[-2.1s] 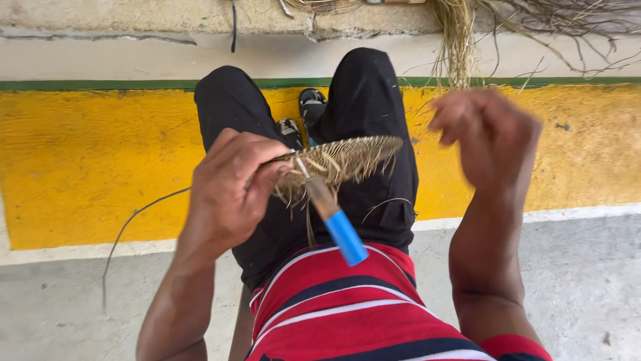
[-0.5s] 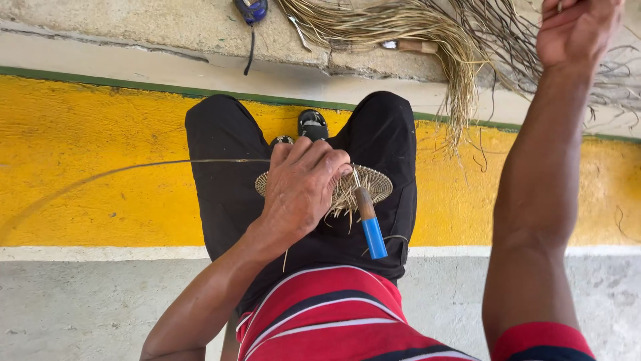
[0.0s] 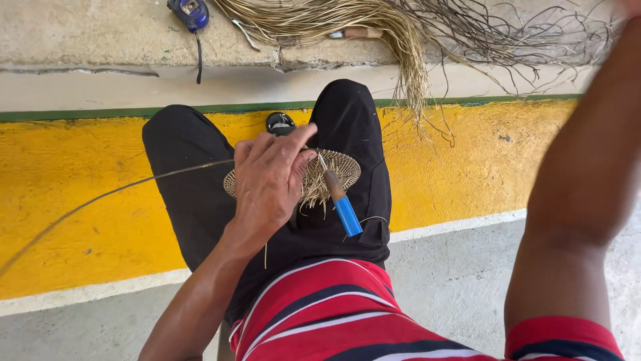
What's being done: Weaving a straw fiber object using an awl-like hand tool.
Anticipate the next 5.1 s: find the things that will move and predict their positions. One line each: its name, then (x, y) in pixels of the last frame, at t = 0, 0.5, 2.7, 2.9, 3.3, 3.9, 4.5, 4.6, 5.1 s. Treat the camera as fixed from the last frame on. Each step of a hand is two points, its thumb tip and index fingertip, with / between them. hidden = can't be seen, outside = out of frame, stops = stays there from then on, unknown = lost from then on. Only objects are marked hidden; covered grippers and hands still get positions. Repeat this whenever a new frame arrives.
round woven straw disc: (296, 178) (291, 196) (288, 193) (286, 197) (284, 198) (285, 194) (289, 208) (292, 206) (289, 211)
blue-handled awl: (340, 198) (341, 210) (331, 213) (330, 213) (324, 221) (334, 211) (336, 262) (340, 256) (340, 256)
single pale straw strand: hidden (341, 153) (466, 216) (359, 157) (350, 222) (341, 191) (355, 258) (357, 269) (341, 264)
left hand: (313, 156)/(310, 127) (310, 171)/(316, 158) (295, 181)/(305, 147) (293, 177)/(297, 161) (299, 180)/(296, 170) (303, 176)/(295, 170) (307, 185)/(301, 179) (309, 190)/(302, 181) (310, 199)/(307, 187)

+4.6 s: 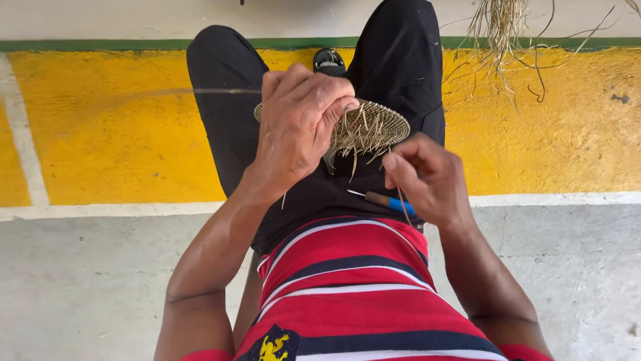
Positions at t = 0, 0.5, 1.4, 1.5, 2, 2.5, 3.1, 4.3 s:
round woven straw disc: (339, 124) (335, 129) (336, 126) (335, 129) (337, 117) (325, 105) (318, 104) (298, 125)
small wooden-handled knife: outside outside outside outside outside outside outside (272, 73)
single pale straw strand: (404, 206) (387, 197) (414, 177) (405, 170) (354, 166) (335, 138) (326, 139) (303, 175)
left hand: (359, 107)/(352, 95) (359, 118)/(357, 102) (350, 110)/(346, 87) (352, 113)/(350, 89) (337, 93)/(340, 109) (332, 83)/(335, 96) (316, 59)/(323, 84) (281, 100)/(291, 123)
right hand: (385, 164)/(389, 167) (368, 132)/(369, 142) (405, 138)/(398, 135) (405, 120)/(401, 115) outside outside outside (309, 99)/(301, 82)

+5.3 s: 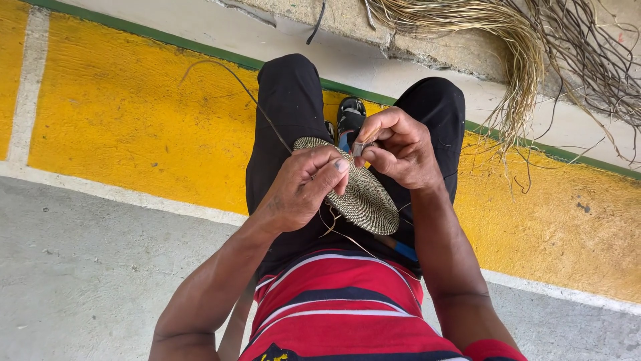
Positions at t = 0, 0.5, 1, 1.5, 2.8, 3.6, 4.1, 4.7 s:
round woven straw disc: (351, 193) (351, 188) (355, 188) (360, 192) (363, 193) (356, 173) (376, 162) (377, 165)
small wooden-handled knife: (369, 149) (375, 153) (383, 157) (443, 116) (481, 55) stops
single pale straw strand: (339, 233) (344, 229) (338, 238) (373, 141) (394, 135) (418, 152) (416, 240) (469, 134)
left hand: (344, 163)/(341, 186) (354, 163)/(344, 173) (357, 172)/(352, 174) (365, 168)/(355, 175) (374, 164)/(366, 168) (370, 108)/(389, 108) (397, 130)/(394, 118) (403, 127)/(400, 125)
right hand: (365, 152)/(365, 134) (383, 149)/(379, 127) (373, 161)/(370, 152) (439, 90)/(438, 79) (437, 55)/(426, 85) (378, 214)/(381, 206) (437, 165)/(446, 165) (416, 150)/(429, 153)

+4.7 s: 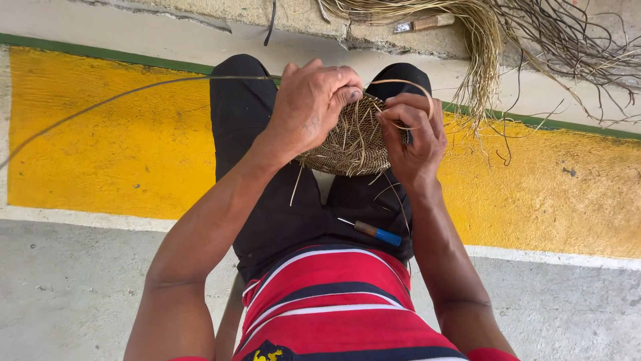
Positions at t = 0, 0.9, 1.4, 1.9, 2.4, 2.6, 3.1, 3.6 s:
round woven straw disc: (346, 135) (342, 146) (348, 150) (350, 162) (347, 162) (349, 153) (352, 142) (353, 155)
single pale straw strand: (421, 88) (412, 84) (391, 173) (362, 198) (379, 111) (370, 116) (377, 131) hidden
left hand: (361, 94)/(359, 94) (359, 115)/(357, 110) (366, 132)/(361, 125) (355, 156)/(358, 149) (358, 149)/(361, 146) (355, 140)/(357, 139) (370, 133)/(378, 129) (365, 142)/(368, 138)
right hand: (378, 115)/(388, 113) (368, 128)/(377, 124) (388, 133)/(388, 125) (370, 109)/(371, 113) (430, 26)/(413, 44) (446, 7)/(426, 32) (390, 99)/(386, 107) unknown

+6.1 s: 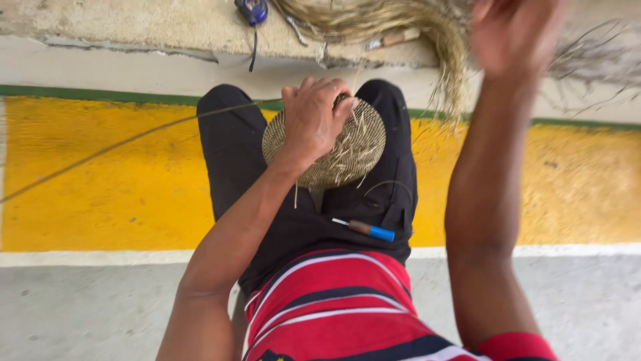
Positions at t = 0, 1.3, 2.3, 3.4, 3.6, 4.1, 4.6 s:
round woven straw disc: (325, 143) (331, 151) (333, 152) (331, 157) (327, 152) (330, 171) (334, 168)
single pale straw strand: hidden (371, 109) (380, 107) (397, 87) (398, 80) (361, 117) (385, 133)
left hand: (357, 104)/(349, 94) (354, 104)/(352, 103) (361, 108)/(355, 107) (364, 134)/(365, 106) (363, 135)/(365, 106) (351, 180)/(347, 159) (353, 182)/(351, 170)

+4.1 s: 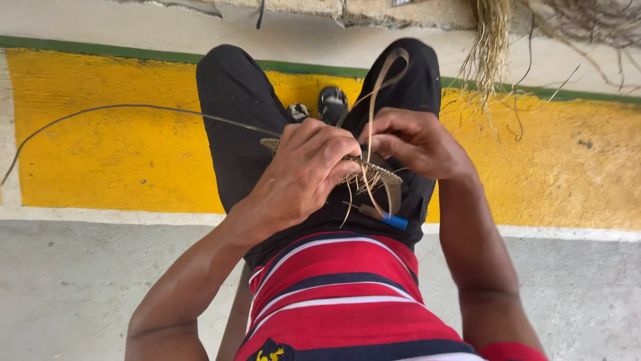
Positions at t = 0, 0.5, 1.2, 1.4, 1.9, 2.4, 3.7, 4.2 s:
single pale straw strand: (375, 100) (400, 122) (371, 116) (370, 105) (388, 82) (377, 90) (377, 93) (369, 99)
left hand: (358, 176)/(356, 153) (360, 178)/(360, 166) (355, 165)/(355, 152) (354, 159)/(351, 143) (359, 167)/(361, 153) (362, 146)/(362, 131) (360, 129)/(354, 126) (360, 148)/(352, 140)
right hand: (376, 144)/(369, 141) (422, 73)/(408, 89) (374, 96)/(373, 100) (370, 129)/(358, 138) outside outside (369, 143)/(376, 140) (384, 159)/(397, 136)

